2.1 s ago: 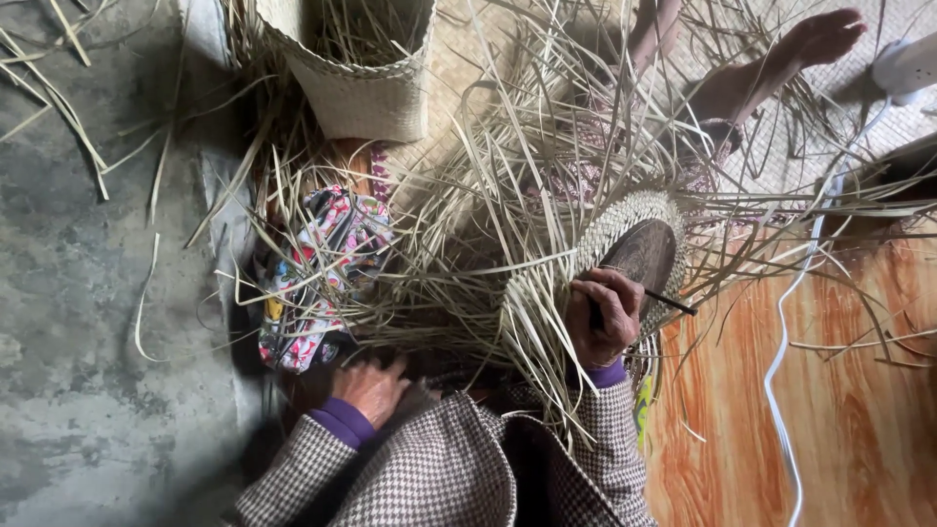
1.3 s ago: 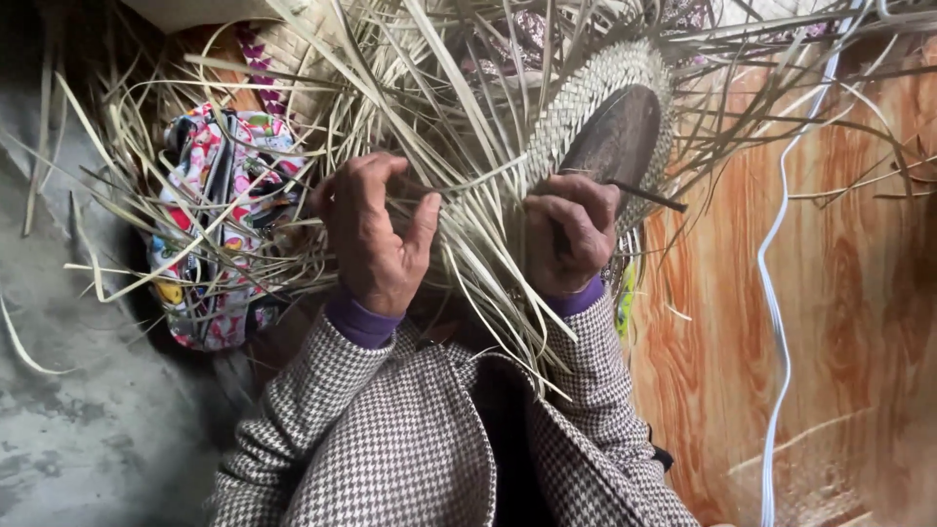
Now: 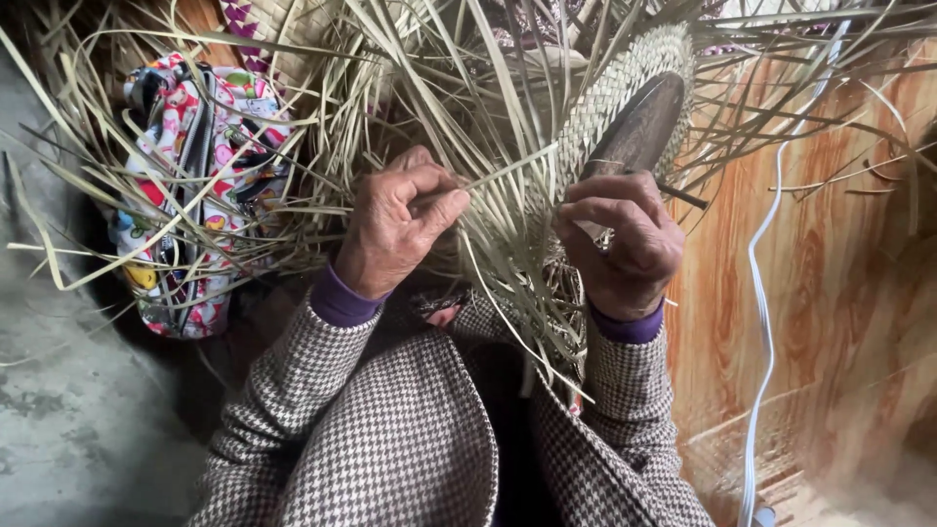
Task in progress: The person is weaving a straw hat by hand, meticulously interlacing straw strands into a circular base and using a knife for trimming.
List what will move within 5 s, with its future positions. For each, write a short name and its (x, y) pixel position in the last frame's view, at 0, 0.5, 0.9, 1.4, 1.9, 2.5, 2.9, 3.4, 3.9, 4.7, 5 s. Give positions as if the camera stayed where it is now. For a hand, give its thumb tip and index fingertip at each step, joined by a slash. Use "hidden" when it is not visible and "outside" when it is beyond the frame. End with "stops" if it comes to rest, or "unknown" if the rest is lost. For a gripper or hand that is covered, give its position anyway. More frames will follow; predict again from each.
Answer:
partly woven straw hat on a round wooden form: (600, 146) (598, 152) (596, 151) (610, 153) (619, 154) (622, 154) (627, 161) (632, 164) stops
left hand: (465, 194)/(461, 201) (460, 185)/(452, 211) (468, 189)/(465, 208) (467, 191)/(470, 198) (477, 193)/(469, 201) (476, 194)/(475, 197) (472, 191)/(473, 192) (496, 200)/(491, 201) (480, 188)/(474, 182) (485, 188)/(476, 199) (409, 218)/(452, 192)
right hand: (549, 212)/(560, 212) (500, 211)/(490, 212) (463, 186)/(469, 186) (458, 175)/(463, 180) (466, 175)/(477, 182) (465, 191)/(479, 199) (495, 214)/(486, 207) (474, 181)/(489, 178) (511, 248)/(506, 230) (498, 199)/(495, 197) (499, 174)/(506, 169)

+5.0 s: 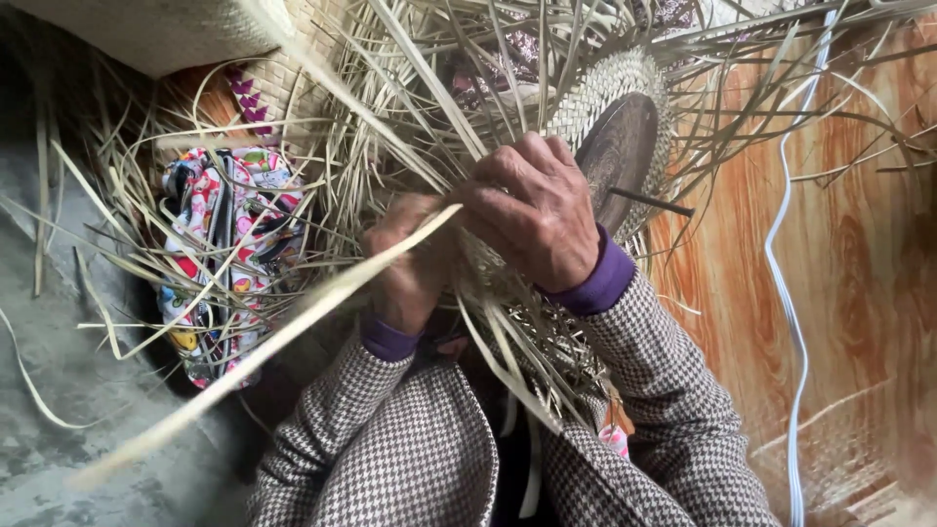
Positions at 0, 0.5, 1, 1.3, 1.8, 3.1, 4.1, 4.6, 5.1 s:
partly woven straw hat on a round wooden form: (583, 167) (595, 166) (602, 169) (605, 168) (609, 168) (610, 169) (608, 169) (610, 168) (623, 172)
left hand: (394, 249)/(432, 221) (466, 210)/(471, 210) (472, 204)/(465, 212) (465, 212)/(463, 218) (474, 215)/(476, 200) (480, 220)/(476, 216) (475, 213)/(474, 214) (480, 211)/(481, 205) (491, 222)/(496, 210)
right hand: (448, 201)/(458, 195) (488, 242)/(488, 242) (493, 244)/(491, 237) (449, 163)/(465, 170) (463, 183)/(480, 184) (492, 233)/(487, 224) (498, 236)/(519, 241) (531, 207)/(533, 212) (497, 144)/(514, 153)

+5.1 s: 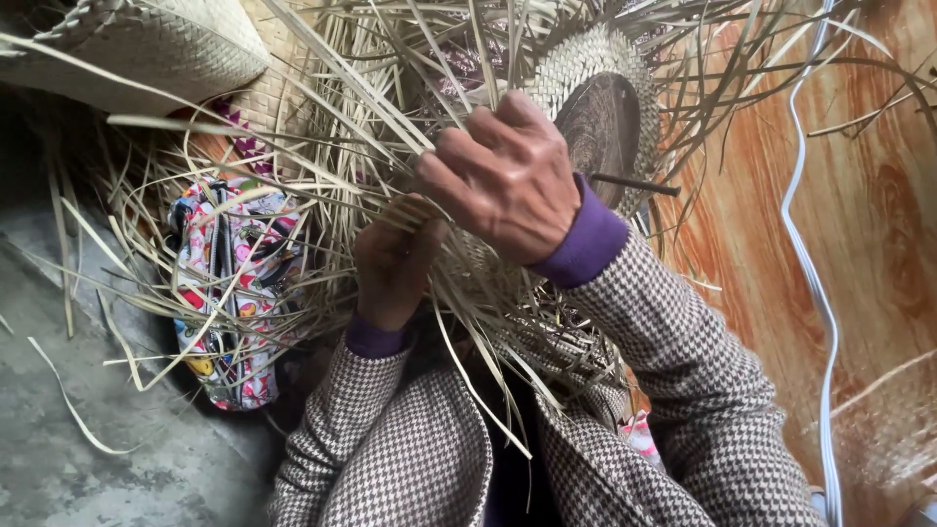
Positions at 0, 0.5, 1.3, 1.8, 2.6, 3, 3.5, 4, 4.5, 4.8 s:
left hand: (442, 227)/(444, 215) (432, 210)/(428, 210) (416, 220)/(426, 204) (427, 211)/(408, 246) (441, 197)/(440, 222) (437, 200)/(440, 218) (448, 204)/(443, 212) (435, 203)/(407, 216) (439, 203)/(441, 198) (437, 201)/(436, 206)
right hand: (425, 151)/(440, 158) (412, 173)/(435, 190) (422, 183)/(437, 188) (437, 229)/(459, 247) (445, 197)/(457, 203) (446, 200)/(461, 206) (396, 153)/(407, 151) (512, 201)/(510, 164) (446, 170)/(442, 174) (449, 37)/(437, 30)

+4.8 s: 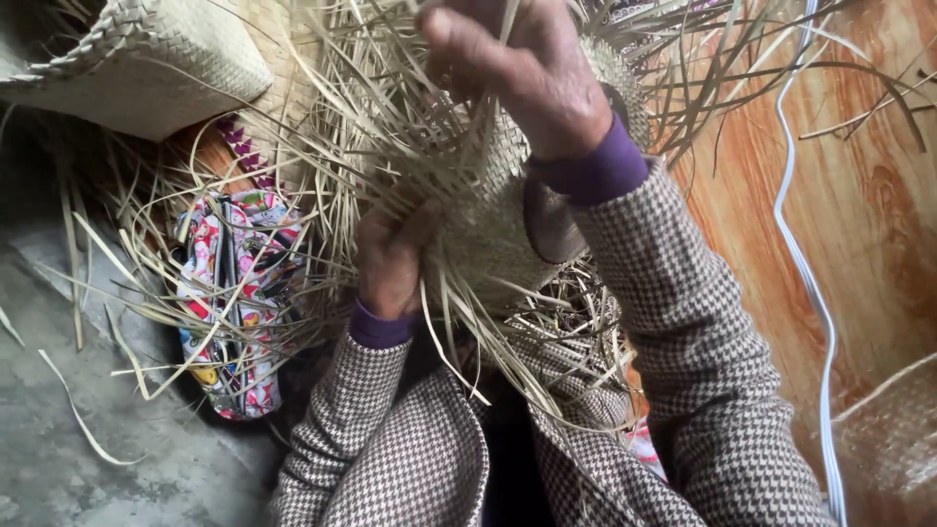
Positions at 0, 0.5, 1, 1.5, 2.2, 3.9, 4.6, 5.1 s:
left hand: (435, 210)/(435, 214) (435, 203)/(429, 210) (444, 203)/(446, 208) (444, 211)/(445, 202) (451, 200)/(449, 190) (450, 200)/(443, 206) (430, 199)/(441, 206) (394, 183)/(412, 170)
right hand: (439, 54)/(428, 48) (466, 185)/(474, 189) (453, 175)/(464, 180) (453, 196)/(460, 199) (438, 151)/(458, 165) (470, 217)/(474, 220) (443, 190)/(460, 192) (456, 153)/(461, 160)

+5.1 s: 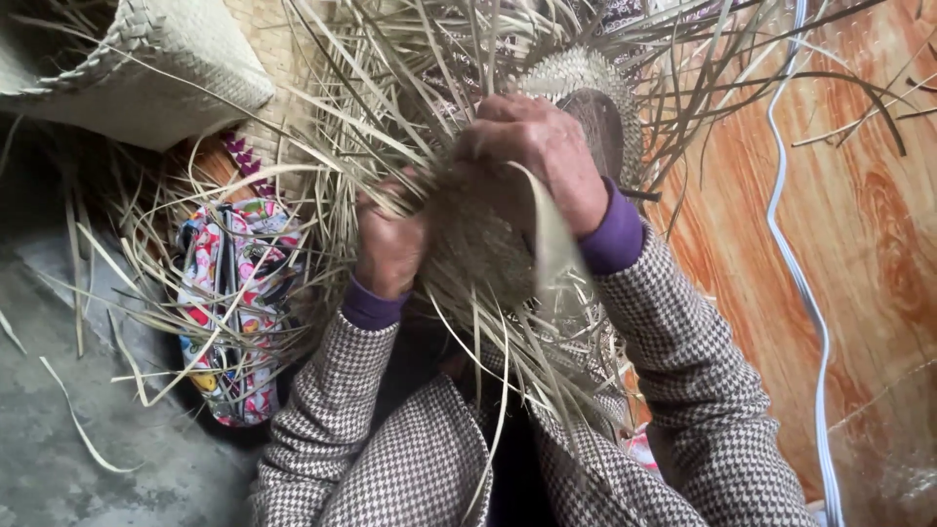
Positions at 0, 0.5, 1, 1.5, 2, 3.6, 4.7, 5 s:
left hand: (394, 190)/(412, 178) (452, 201)/(448, 186) (433, 193)/(438, 179) (442, 196)/(439, 196) (461, 199)/(370, 133) (431, 203)/(433, 166) (453, 212)/(426, 175) (407, 179)/(419, 166)
right hand: (453, 158)/(458, 166) (433, 166)/(452, 169) (477, 177)/(465, 185) (459, 184)/(472, 187) (466, 201)/(478, 196) (453, 173)/(485, 181) (470, 152)/(484, 168) (461, 169)/(480, 172)

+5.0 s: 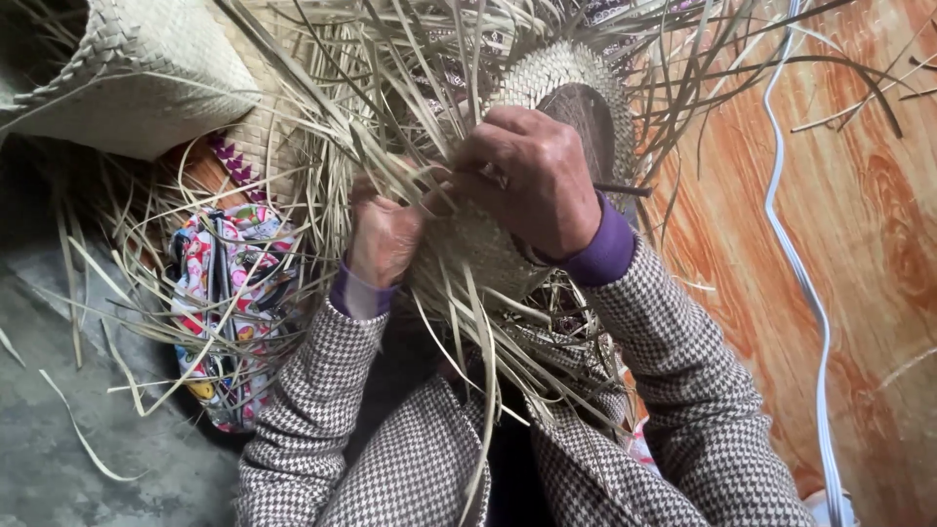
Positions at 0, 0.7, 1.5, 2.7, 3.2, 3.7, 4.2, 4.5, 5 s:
left hand: (395, 180)/(408, 166) (441, 204)/(421, 178) (419, 178)/(417, 170) (449, 204)/(435, 178) (455, 204)/(441, 188) (464, 201)/(433, 199) (458, 193)/(405, 170) (454, 192)/(348, 140) (427, 231)/(399, 227)
right hand: (448, 168)/(467, 170) (441, 190)/(462, 196) (452, 352)/(465, 348) (457, 322)/(461, 328) (450, 316)/(454, 325) (499, 200)/(490, 198) (475, 198)/(481, 196) (598, 191)/(578, 174) (469, 196)/(446, 194)

